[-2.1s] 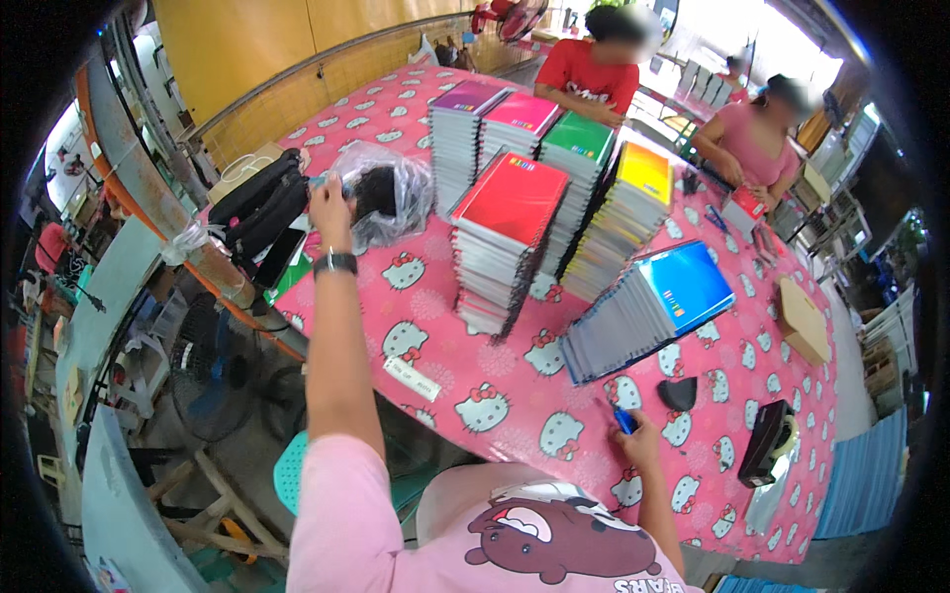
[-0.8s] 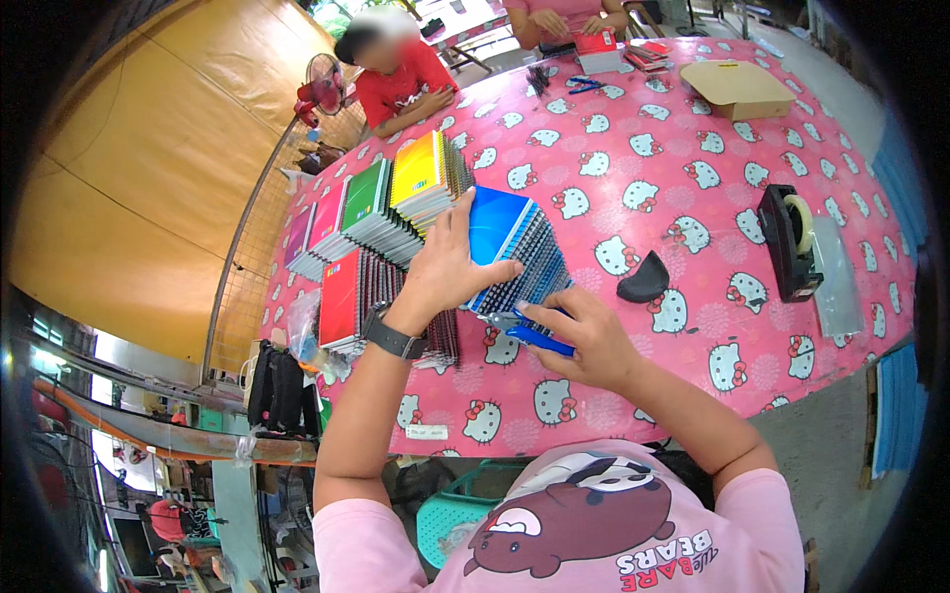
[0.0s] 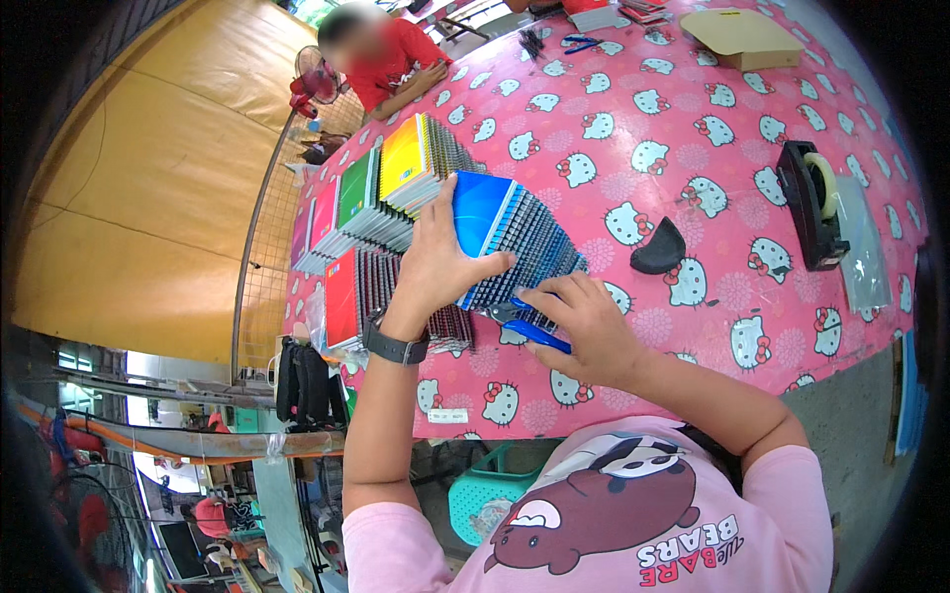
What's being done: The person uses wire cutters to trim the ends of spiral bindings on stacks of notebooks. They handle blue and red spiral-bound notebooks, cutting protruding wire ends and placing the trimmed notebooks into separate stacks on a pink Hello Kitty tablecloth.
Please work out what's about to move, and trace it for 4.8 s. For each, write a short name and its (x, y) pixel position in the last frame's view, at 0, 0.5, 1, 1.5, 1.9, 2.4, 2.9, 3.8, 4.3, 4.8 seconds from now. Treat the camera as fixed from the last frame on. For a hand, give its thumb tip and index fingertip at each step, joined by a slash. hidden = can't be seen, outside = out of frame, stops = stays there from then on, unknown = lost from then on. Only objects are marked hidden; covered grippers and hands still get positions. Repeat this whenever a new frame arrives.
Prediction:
blue-handled wire cutters: (530, 325) (534, 326) (538, 325) (536, 323) (534, 326) (542, 330) (659, 327) (661, 322) (682, 297) (709, 276)
left hand: (509, 259)/(445, 176) (507, 259)/(444, 176) (508, 260)/(444, 175) (509, 259)/(443, 174) (509, 258)/(444, 173) (508, 259)/(444, 173) (531, 239)/(467, 162) (544, 222)/(487, 153) (549, 211)/(516, 164) (548, 207)/(520, 164)
right hand: (544, 344)/(524, 297) (541, 344)/(532, 300) (547, 345)/(536, 304) (549, 343)/(531, 298) (543, 351)/(532, 323) (544, 345)/(535, 337) (663, 345)/(657, 310) (664, 339)/(661, 305) (679, 315)/(686, 282) (701, 287)/(723, 262)

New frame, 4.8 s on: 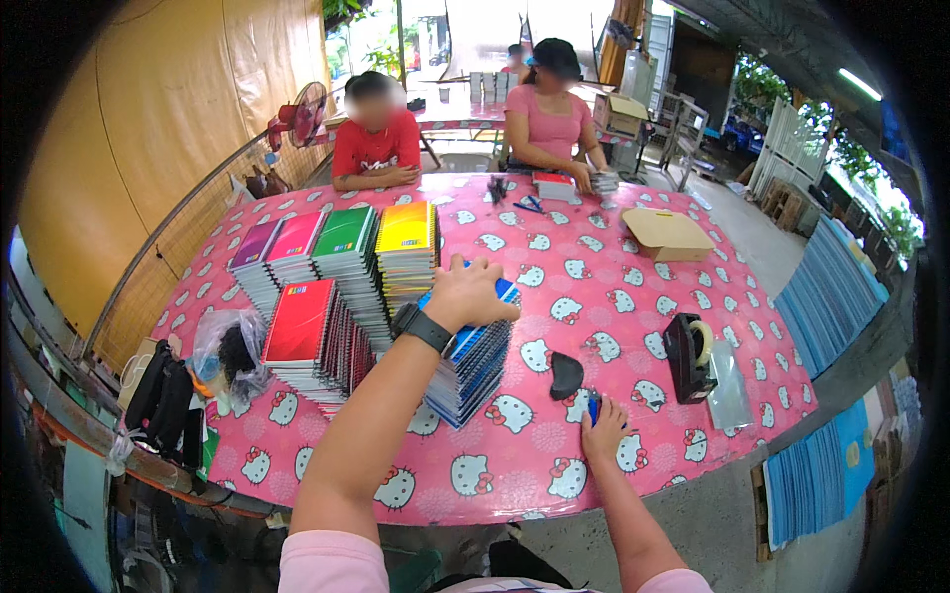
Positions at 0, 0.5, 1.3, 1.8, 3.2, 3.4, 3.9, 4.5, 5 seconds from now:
blue-handled wire cutters: (594, 408) (574, 403) (569, 408) (568, 397) (496, 409) stops
right hand: (585, 416)/(607, 398) (570, 414)/(580, 393) (565, 419)/(575, 389) (567, 409)/(577, 392) (496, 425)/(494, 393) (497, 422)/(493, 389) (499, 423)/(485, 401) (500, 420)/(491, 388) (498, 421)/(495, 386)

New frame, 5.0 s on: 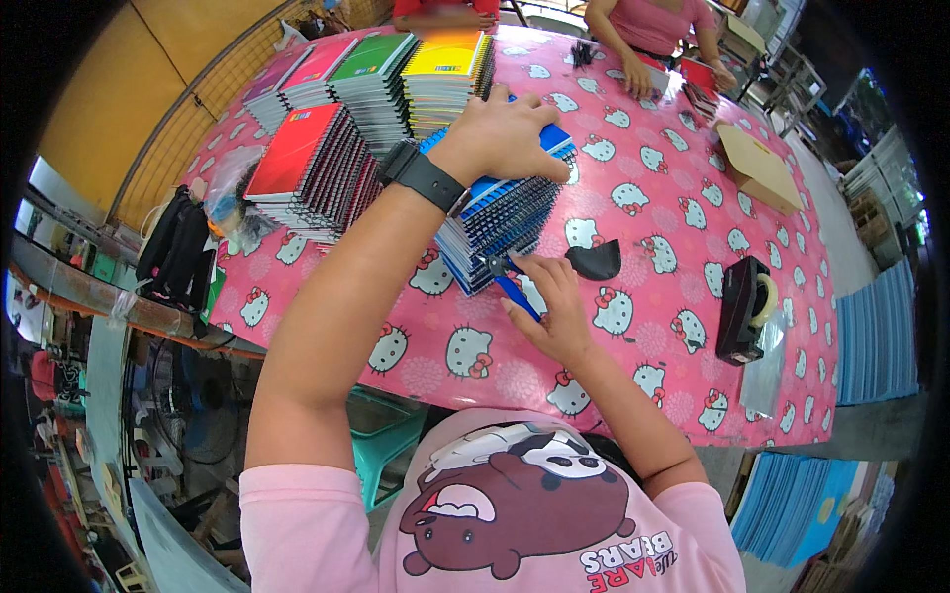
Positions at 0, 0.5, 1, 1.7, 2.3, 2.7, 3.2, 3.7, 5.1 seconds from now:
blue-handled wire cutters: (512, 285) (542, 284) (570, 308) (616, 324) (680, 318) (636, 282) (520, 296) (499, 288) (507, 297)
right hand: (511, 303)/(517, 259) (539, 306)/(538, 269) (546, 341)/(572, 256) (592, 342)/(633, 291) (663, 346)/(692, 272) (666, 281)/(616, 253) (521, 322)/(517, 277) (500, 312)/(495, 273) (506, 312)/(505, 272)

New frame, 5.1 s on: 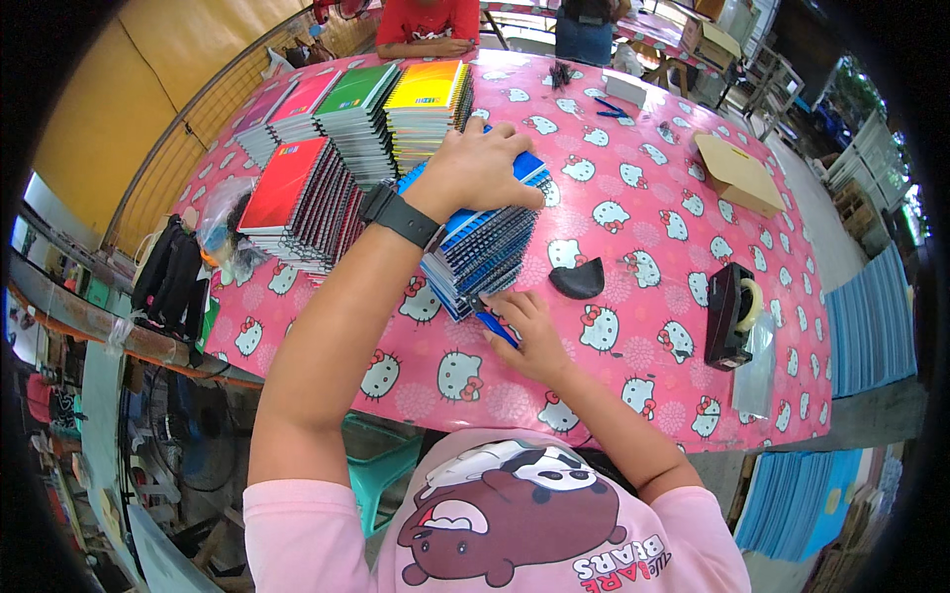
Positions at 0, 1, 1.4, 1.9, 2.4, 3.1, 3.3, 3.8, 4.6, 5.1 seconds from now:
blue-handled wire cutters: (493, 320) (489, 327) (495, 331) (486, 320) (497, 339) (520, 346) (499, 335) (493, 319) stops
right hand: (493, 334)/(489, 296) (489, 341)/(483, 309) (490, 339)/(482, 314) (486, 338)/(481, 305) (506, 336)/(498, 328) (519, 364)/(524, 336) (503, 354)/(504, 323) (490, 330)/(494, 304) (495, 333)/(497, 298) (492, 336)/(495, 315)

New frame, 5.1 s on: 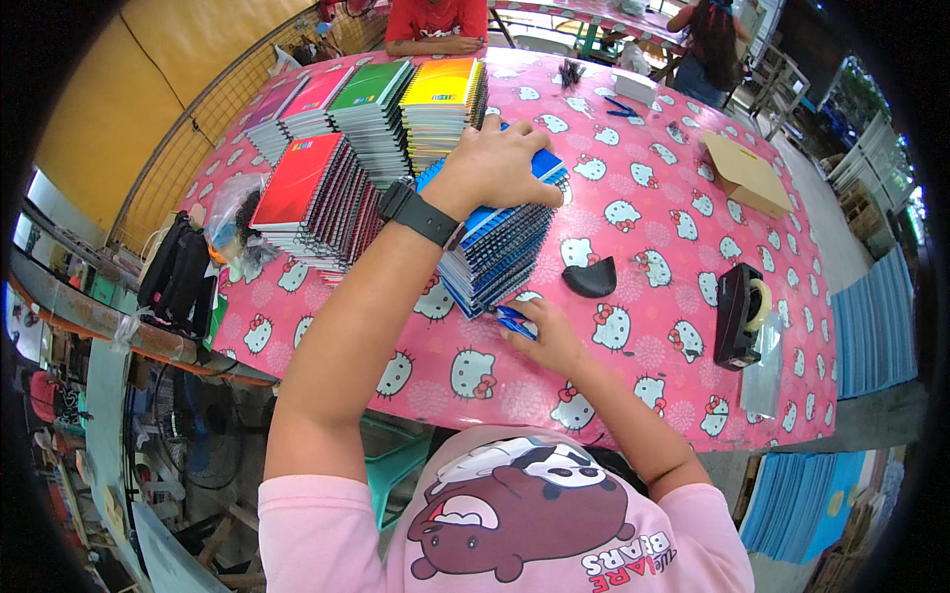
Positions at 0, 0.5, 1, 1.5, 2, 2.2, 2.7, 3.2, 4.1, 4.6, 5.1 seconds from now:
blue-handled wire cutters: (511, 319) (508, 320) (506, 322) (511, 321) (507, 320) (507, 320) (508, 319) (502, 322) (555, 343) stops
right hand: (506, 334)/(508, 313) (504, 335)/(505, 320) (505, 336)/(509, 303) (511, 334)/(512, 303) (510, 332)/(509, 299) (506, 334)/(507, 312) (505, 334)/(512, 304) (501, 334)/(507, 305) (547, 355)/(558, 320) stops

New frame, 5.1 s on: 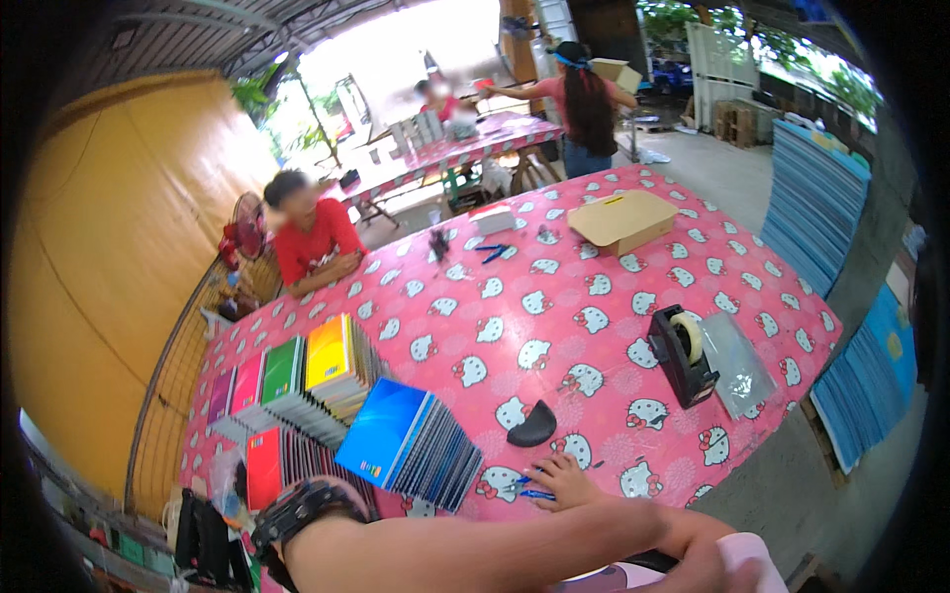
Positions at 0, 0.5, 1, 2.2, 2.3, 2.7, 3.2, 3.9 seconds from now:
blue-handled wire cutters: (533, 488) (531, 484) (532, 485) (547, 451) (547, 432) (510, 479) (520, 494) (519, 500)
left hand: (712, 563)/(737, 578) outside unknown
right hand: (534, 503)/(525, 471) (536, 499)/(527, 467) (533, 499)/(524, 468) (538, 463)/(539, 429) (539, 447)/(542, 417) (508, 484)/(510, 459) (510, 507)/(513, 478) (506, 511)/(512, 485)

